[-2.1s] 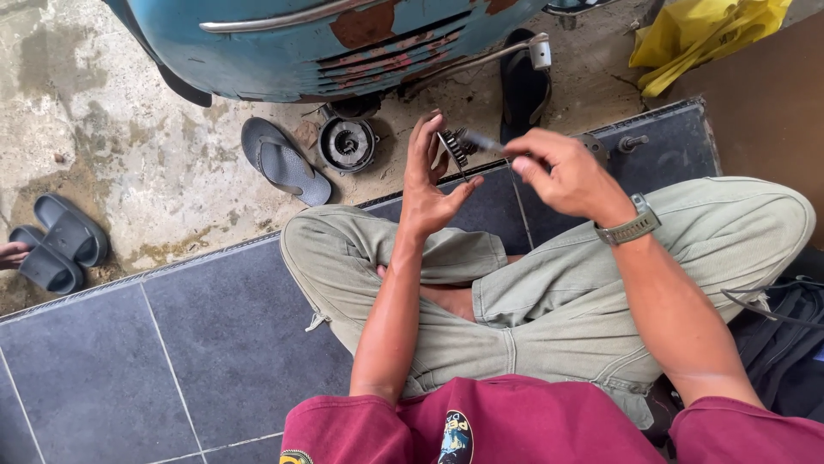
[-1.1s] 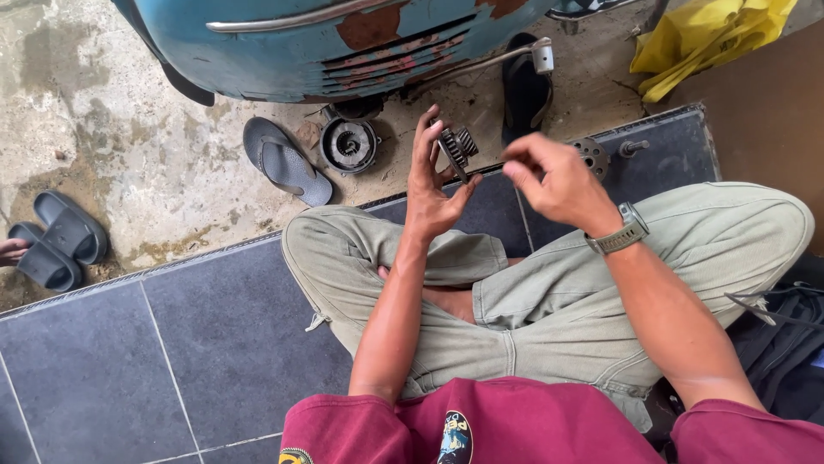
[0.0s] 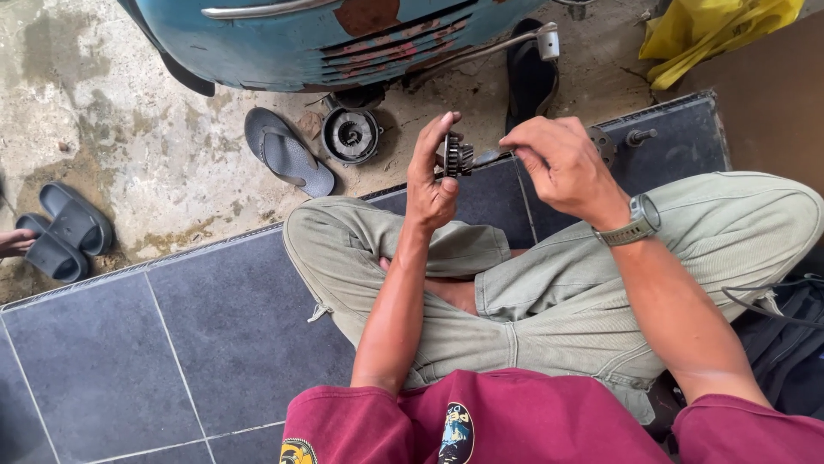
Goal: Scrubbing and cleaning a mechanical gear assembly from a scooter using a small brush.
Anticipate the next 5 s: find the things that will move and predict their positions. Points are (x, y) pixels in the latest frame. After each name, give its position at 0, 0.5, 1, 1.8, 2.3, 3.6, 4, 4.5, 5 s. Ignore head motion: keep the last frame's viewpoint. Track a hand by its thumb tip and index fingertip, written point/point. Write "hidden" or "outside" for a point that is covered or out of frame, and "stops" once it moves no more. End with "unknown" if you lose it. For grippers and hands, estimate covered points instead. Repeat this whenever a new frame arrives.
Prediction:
small blue-handled toothbrush: (505, 153) (518, 134) (512, 136) (504, 147) (495, 151) (492, 153) (495, 155) (492, 161) (501, 152)
left hand: (456, 186)/(451, 113) (467, 193)/(439, 115) (456, 200)/(441, 115) (433, 195)/(468, 138) (414, 172)/(466, 131) (400, 149)/(442, 113) (400, 151)/(437, 114) (403, 148)/(439, 115) (390, 148)/(431, 112)
right hand: (517, 148)/(503, 145) (526, 130)/(515, 128) (525, 134)/(512, 131) (518, 139)/(505, 142) (505, 147)/(494, 148) (504, 159)/(491, 149) (506, 161)/(495, 146) (501, 167)/(491, 150) (507, 154)/(506, 130)

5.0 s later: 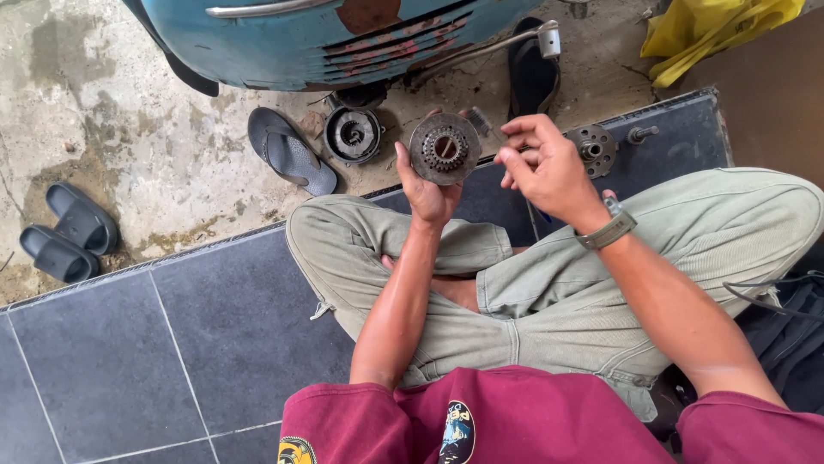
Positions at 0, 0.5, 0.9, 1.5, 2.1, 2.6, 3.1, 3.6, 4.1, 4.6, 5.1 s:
small blue-handled toothbrush: (502, 150) (489, 164) (504, 139) (496, 149) (509, 135) (494, 157) (514, 140) (513, 136) (520, 124) (526, 125) (487, 154)
left hand: (392, 147)/(432, 110) (392, 147)/(427, 110) (401, 143)/(416, 107) (433, 137)/(427, 114) (439, 139)/(430, 115) (443, 143)/(433, 113) (455, 145)/(450, 111) (456, 143)/(451, 110) (455, 142)/(451, 114) (442, 130)/(445, 113) (425, 132)/(436, 124)
right hand: (508, 152)/(507, 128) (495, 168)/(488, 145) (507, 145)/(496, 130) (508, 151)/(498, 142) (511, 145)/(507, 135) (501, 161)/(493, 155) (514, 134)/(508, 135) (508, 138)/(501, 141) (511, 131)/(502, 137) (518, 132)/(513, 134) (494, 159)/(492, 153)

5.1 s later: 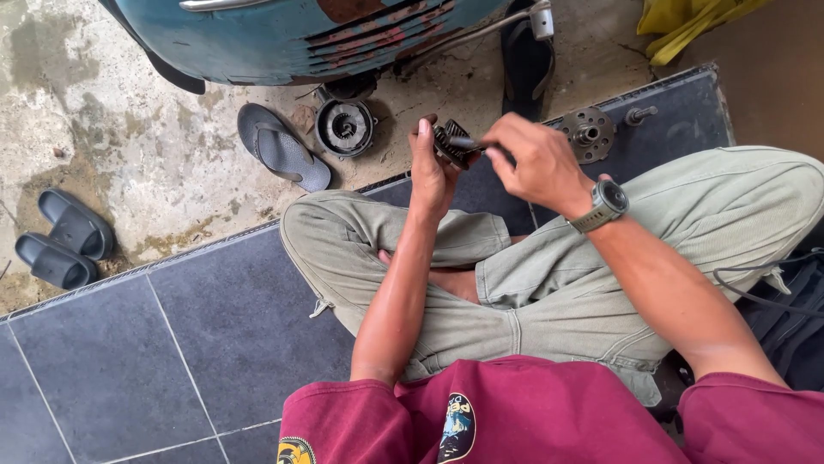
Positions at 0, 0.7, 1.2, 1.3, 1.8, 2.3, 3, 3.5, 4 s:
small blue-handled toothbrush: (484, 146) (485, 140) (489, 139) (492, 134) (500, 135) (505, 133) (520, 124) (518, 128) (510, 131)
left hand: (421, 124)/(432, 117) (419, 129)/(427, 115) (434, 132)/(427, 111) (440, 135)/(427, 110) (444, 139)/(419, 102) (458, 147)/(431, 99) (460, 137)/(435, 109) (487, 159)/(442, 104) (496, 166)/(449, 106)
right hand: (492, 150)/(489, 144) (490, 144)/(491, 145) (493, 147)/(495, 144) (496, 139)/(501, 136) (502, 136)/(506, 136) (505, 131)/(511, 132) (507, 127)/(509, 112) (516, 131)/(516, 122) (507, 137)/(511, 130)

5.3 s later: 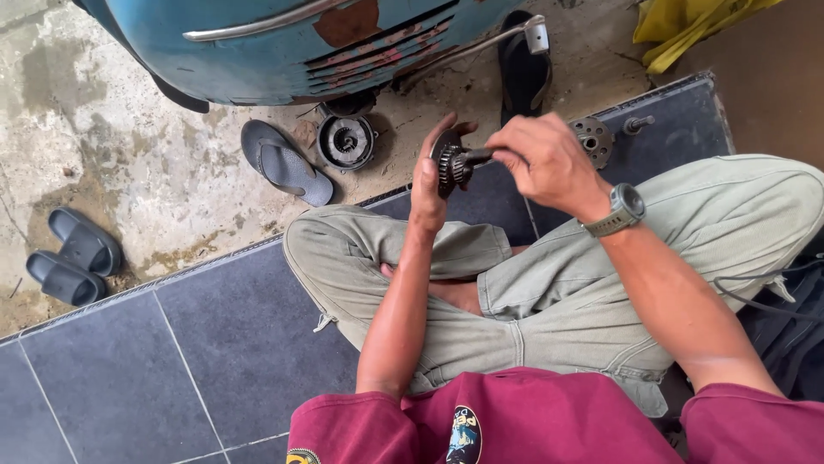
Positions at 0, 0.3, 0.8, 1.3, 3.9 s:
metal gear assembly: (451, 164) (462, 162) (455, 167) (458, 166) (566, 197)
small blue-handled toothbrush: (493, 155) (485, 167) (519, 135) (490, 157) (629, 107)
left hand: (424, 163)/(450, 114) (445, 177)/(461, 119) (439, 181)/(434, 118) (447, 202)/(423, 116) (573, 207)/(610, 140)
right hand: (494, 153)/(486, 149) (480, 166)/(480, 162) (508, 144)/(513, 139) (491, 150)/(488, 154) unknown

